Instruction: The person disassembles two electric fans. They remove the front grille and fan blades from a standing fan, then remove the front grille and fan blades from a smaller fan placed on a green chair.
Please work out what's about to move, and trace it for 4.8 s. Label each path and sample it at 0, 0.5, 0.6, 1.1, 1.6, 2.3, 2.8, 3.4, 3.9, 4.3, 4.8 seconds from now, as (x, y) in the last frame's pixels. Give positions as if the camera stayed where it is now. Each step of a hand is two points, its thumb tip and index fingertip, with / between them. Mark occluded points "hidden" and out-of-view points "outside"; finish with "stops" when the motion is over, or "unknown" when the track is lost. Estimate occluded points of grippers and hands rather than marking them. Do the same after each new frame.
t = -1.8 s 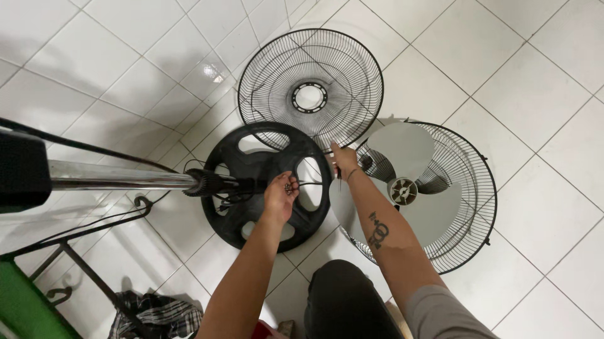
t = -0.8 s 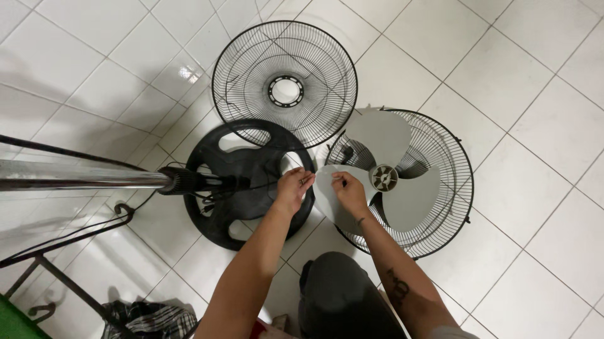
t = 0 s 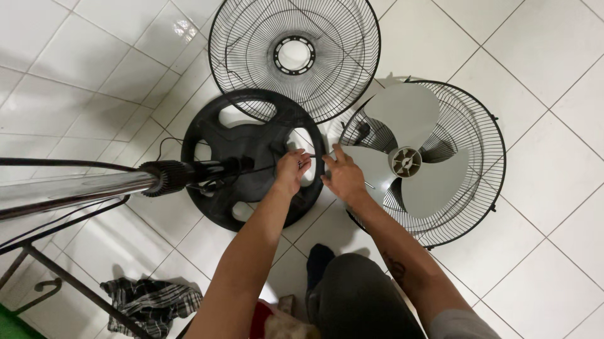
black-handled screwdriver: (363, 182) (371, 187) (374, 189) (342, 191) (343, 196) (287, 180) outside outside hidden hidden hidden
grey plastic fan blade: (405, 162) (417, 157) (417, 156) (416, 156) (419, 163) (378, 198) (378, 198) (378, 198) hidden hidden hidden
large black grille with clips: (422, 164) (424, 157) (424, 156) (419, 153) (422, 161) (311, 120) stops
left hand: (300, 154)/(303, 150) (301, 164)/(303, 160) (303, 163)/(305, 159) (336, 151)/(339, 148) (345, 153)/(345, 150) (209, 195)/(229, 173) outside outside outside outside outside
right hand: (324, 179)/(324, 158) (339, 177)/(336, 161) (338, 178)/(335, 162) (338, 199)/(345, 180) (339, 203)/(346, 185) (282, 181)/(279, 167) outside outside outside outside outside

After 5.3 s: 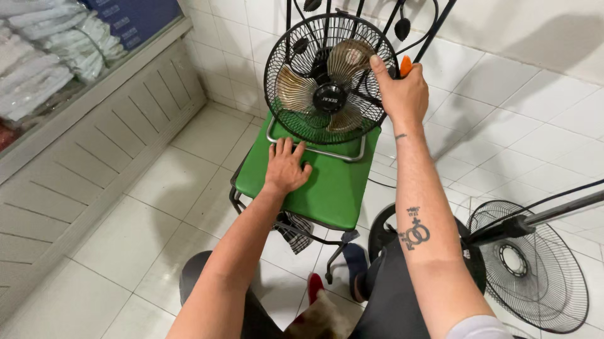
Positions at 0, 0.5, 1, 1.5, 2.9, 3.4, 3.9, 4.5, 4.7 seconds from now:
orange-handled paintbrush: (406, 67) (418, 85) (434, 119) (414, 128) (379, 164) (401, 151) (390, 165) (386, 172) (385, 170)
black-handled screwdriver: hidden (410, 92) (421, 126) (393, 159) (380, 181) (392, 174) (391, 177) (385, 178) (382, 177)
small black desk fan: (329, 85) (336, 101) (337, 108) (334, 107) (306, 113) (310, 117) (317, 114) (320, 110) (318, 108)
small black front grille: (329, 89) (342, 111) (338, 120) (333, 120) (278, 125) (292, 129) (296, 121) (295, 116) (295, 113)
rusty metal fan blade: (327, 89) (338, 110) (335, 116) (329, 116) (291, 114) (300, 118) (307, 112) (309, 108) (308, 107)
left hand: (307, 166)/(301, 142) (318, 183)/(312, 166) (310, 167)/(291, 146) (288, 147)/(284, 137) (253, 128)/(266, 127) (259, 116)/(236, 102) (326, 70)/(302, 55) (321, 65)/(305, 47) (321, 53)/(315, 40)
right hand: (370, 61)/(402, 76) (392, 78)/(409, 84) (416, 109)/(419, 107) (407, 120)/(395, 132) (357, 158)/(362, 167) (373, 154)/(376, 152) (377, 154)/(375, 153) (374, 151)/(374, 153) (375, 153)/(372, 150)

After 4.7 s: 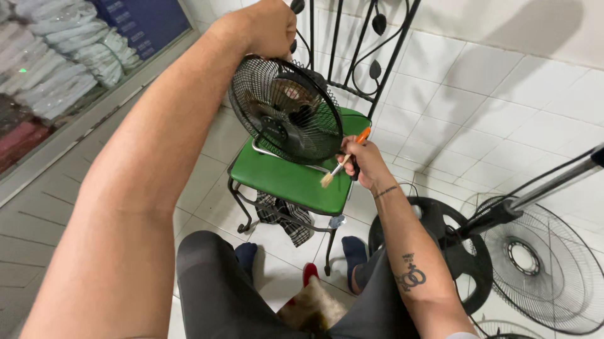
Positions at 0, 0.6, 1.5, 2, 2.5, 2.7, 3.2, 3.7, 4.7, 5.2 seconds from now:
orange-handled paintbrush: (345, 158) (345, 158) (351, 150) (347, 154) (341, 164) (344, 160) (343, 165) (334, 168) (258, 171) (194, 196)
black-handled screwdriver: (355, 170) (353, 171) (353, 170) (352, 172) (354, 178) (354, 175) (353, 182) (346, 183) (254, 187) (202, 210)
small black front grille: (281, 118) (285, 120) (289, 130) (283, 127) (279, 144) (283, 140) (282, 138) (274, 145) (190, 189) (152, 200)
rusty metal fan blade: (285, 108) (284, 114) (283, 123) (279, 122) (276, 117) stops
left hand: (287, 58)/(281, 47) (220, 101)/(236, 104) (221, 117)/(225, 126) (216, 114)/(224, 117) (212, 123)/(220, 123) (215, 124)/(223, 127) (209, 119)/(225, 122) (205, 121)/(221, 127) (139, 184)/(147, 175) (113, 221)/(111, 215)
right hand: (347, 149)/(344, 146) (345, 148)/(344, 145) (349, 144)/(349, 142) (343, 150)/(344, 147) (339, 159)/(340, 155) (340, 151)/(341, 152) (338, 157)/(339, 158) (330, 158)/(332, 157) (248, 170)/(250, 168) (185, 190)/(192, 186)

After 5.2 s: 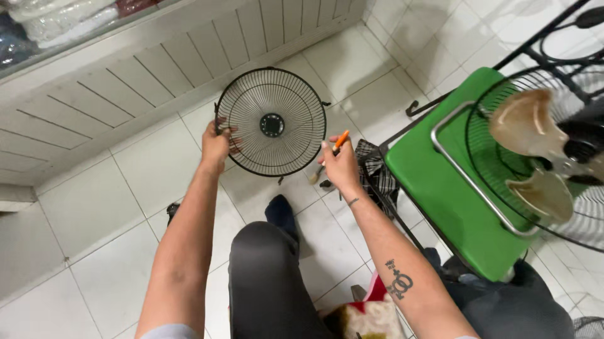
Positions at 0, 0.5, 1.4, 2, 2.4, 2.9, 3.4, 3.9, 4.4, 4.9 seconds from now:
orange-handled paintbrush: (329, 155) (296, 157) (296, 126) (588, 175) outside outside outside outside outside outside
black-handled screwdriver: (330, 177) (303, 178) (300, 151) (413, 119) (522, 41) (509, 97) (488, 88) (487, 95) (491, 101) (525, 154)
small black desk fan: (552, 158) (552, 158) (552, 158) (552, 158) (587, 123) outside (596, 138) (596, 126) outside outside
small black front grille: (272, 123) (276, 150) (290, 157) stops
rusty metal fan blade: (552, 165) (552, 165) (552, 165) (552, 165) (552, 165) (552, 165) (581, 156) (588, 143) outside outside
left hand: (227, 129)/(226, 119) (246, 165)/(243, 159) (284, 154)/(264, 136) (414, 140)/(414, 133) (552, 58)/(528, 63) (543, 97)/(503, 114) (509, 96)/(507, 97) (512, 96)/(499, 100) (518, 108)/(503, 83) (525, 150)/(543, 133)
right hand: (324, 144)/(331, 140) (297, 151)/(299, 152) (308, 124)/(303, 123) (576, 190)/outside outside outside outside outside outside outside

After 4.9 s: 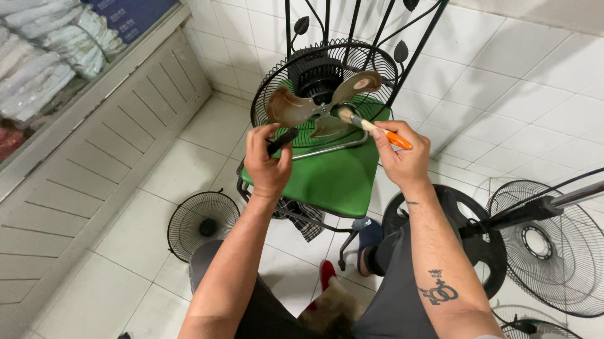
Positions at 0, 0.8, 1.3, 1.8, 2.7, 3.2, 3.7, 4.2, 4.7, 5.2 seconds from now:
orange-handled paintbrush: (374, 129) (378, 124) (402, 106) (403, 126) (418, 89) (378, 110) (390, 101) (390, 98) (385, 91) (387, 99)
black-handled screwdriver: (281, 142) (290, 140) (291, 119) (285, 136) (374, 84) (347, 96) (356, 90) (355, 90) (351, 89) (350, 92)
left hand: (284, 139)/(274, 127) (301, 136)/(284, 118) (307, 120)/(300, 108) (296, 132)/(291, 127) (326, 135)/(317, 128) (324, 135)/(319, 123) (324, 137)/(320, 125) stops
right hand: (376, 128)/(381, 122) (380, 131)/(381, 124) (409, 120)/(405, 110) (429, 110)/(412, 111) (394, 71)/(406, 54) (359, 88)/(373, 76) (370, 80)/(384, 69) (369, 77)/(384, 66) (357, 77)/(373, 63) (366, 80)/(375, 69)

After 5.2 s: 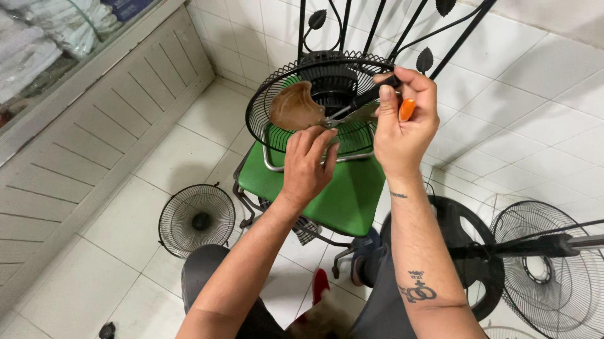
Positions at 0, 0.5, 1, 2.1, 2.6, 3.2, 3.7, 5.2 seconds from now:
orange-handled paintbrush: (407, 110) (388, 113) (389, 110) (430, 113) (419, 140) (402, 166) (403, 156) (394, 157)
black-handled screwdriver: (366, 98) (356, 101) (360, 109) (386, 110) (385, 134) (362, 140) stops
small black desk fan: (327, 105) (327, 105) (329, 105) (338, 92) (340, 129) (335, 134) stops
rusty metal fan blade: (328, 122) (330, 124) (331, 122) (331, 103) (339, 118) (336, 123) (336, 120) (340, 129)
left hand: (334, 146)/(333, 131) (336, 148)/(334, 132) (331, 142)/(328, 131) (313, 105)/(332, 81) (325, 120)/(344, 107) (320, 122)/(342, 115) (318, 123)/(339, 112) (352, 147)/(367, 140)
right hand: (386, 86)/(398, 75) (365, 86)/(380, 69) (373, 89)/(402, 80) (403, 103)/(414, 106) (392, 135)/(411, 133) (383, 159)/(380, 144) (383, 152)/(381, 148) (383, 154)/(384, 141)

